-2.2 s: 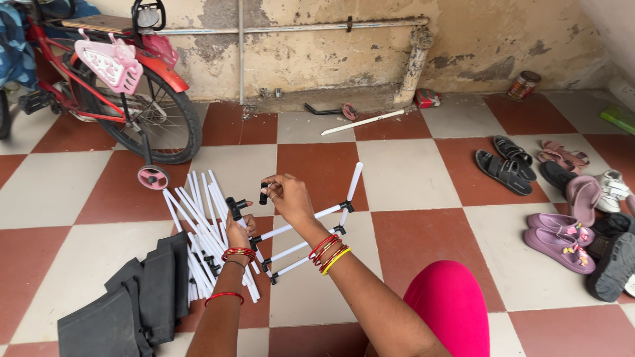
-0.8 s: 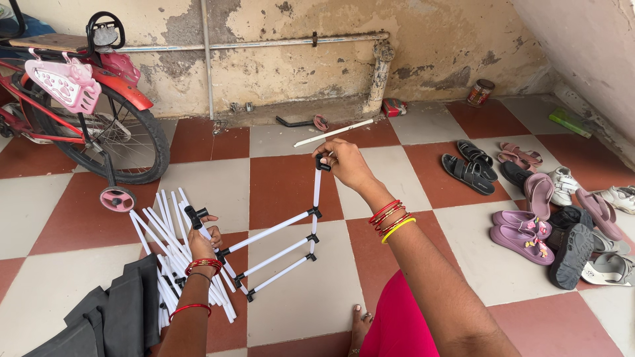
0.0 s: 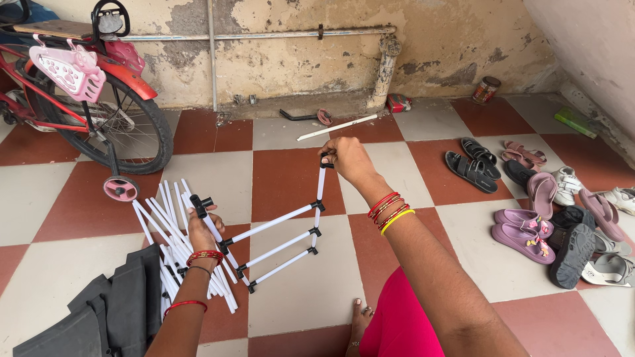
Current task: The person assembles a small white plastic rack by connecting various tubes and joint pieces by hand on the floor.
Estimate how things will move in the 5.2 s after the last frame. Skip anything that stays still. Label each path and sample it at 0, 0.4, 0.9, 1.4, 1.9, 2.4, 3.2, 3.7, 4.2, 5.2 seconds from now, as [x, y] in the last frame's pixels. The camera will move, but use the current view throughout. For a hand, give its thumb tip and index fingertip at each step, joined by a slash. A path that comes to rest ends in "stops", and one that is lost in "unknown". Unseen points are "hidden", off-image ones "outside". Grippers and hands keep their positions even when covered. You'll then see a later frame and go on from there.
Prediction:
black plastic joint connector: [326, 162] [325, 160] [324, 162] [318, 164] [315, 160] [318, 158] [322, 159] [319, 158] [320, 156] [314, 153]
left hand: [189, 209]/[214, 208] [199, 192]/[215, 197] [195, 194]/[212, 201] [188, 195]/[209, 200] [188, 195]/[211, 202] [189, 194]/[211, 201] [188, 194]/[211, 201] [187, 194]/[211, 200] [190, 195]/[212, 200] [189, 217]/[209, 206]
right hand: [325, 159]/[322, 153] [324, 157]/[322, 151] [319, 158]/[325, 147] [312, 157]/[328, 152] [311, 157]/[328, 150] [313, 153]/[326, 152] [322, 158]/[314, 152] [316, 156]/[321, 150] [308, 164]/[316, 146] [225, 274]/[221, 236]

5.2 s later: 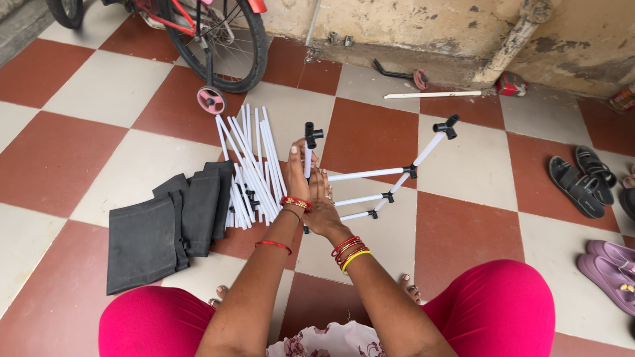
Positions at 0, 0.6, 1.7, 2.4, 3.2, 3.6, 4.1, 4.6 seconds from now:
white tube rack frame: [367, 184] [370, 179] [371, 174] [375, 172] [369, 171] [365, 176] [362, 184] [362, 187]
white plastic tube: hidden hidden hidden hidden [269, 190] [268, 182] [281, 137] [302, 105]
left hand: [293, 146]/[310, 142] [283, 213]/[288, 207] [275, 230]/[272, 229] [279, 229]/[274, 233] [280, 227]/[281, 226] [282, 218]/[282, 217] [290, 190]/[293, 187] [293, 151]/[302, 155]
right hand: [303, 210]/[307, 174] [307, 210]/[317, 167] [314, 201]/[322, 171] [315, 200]/[323, 170] [313, 198]/[318, 166] [313, 206]/[314, 167] [314, 218]/[313, 171] [314, 225]/[314, 176]

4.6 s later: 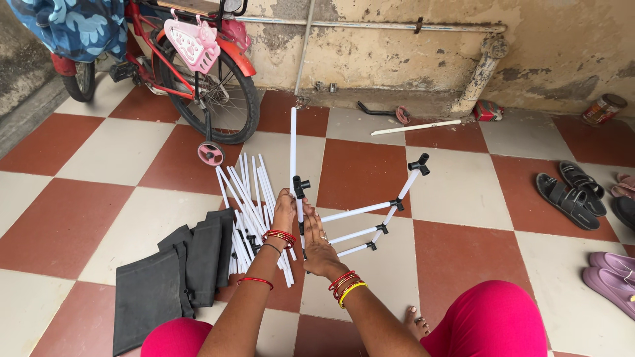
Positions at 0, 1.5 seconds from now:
white plastic tube: [293, 151] [344, 168]
right hand: [312, 262]/[308, 214] [328, 170]/[326, 172]

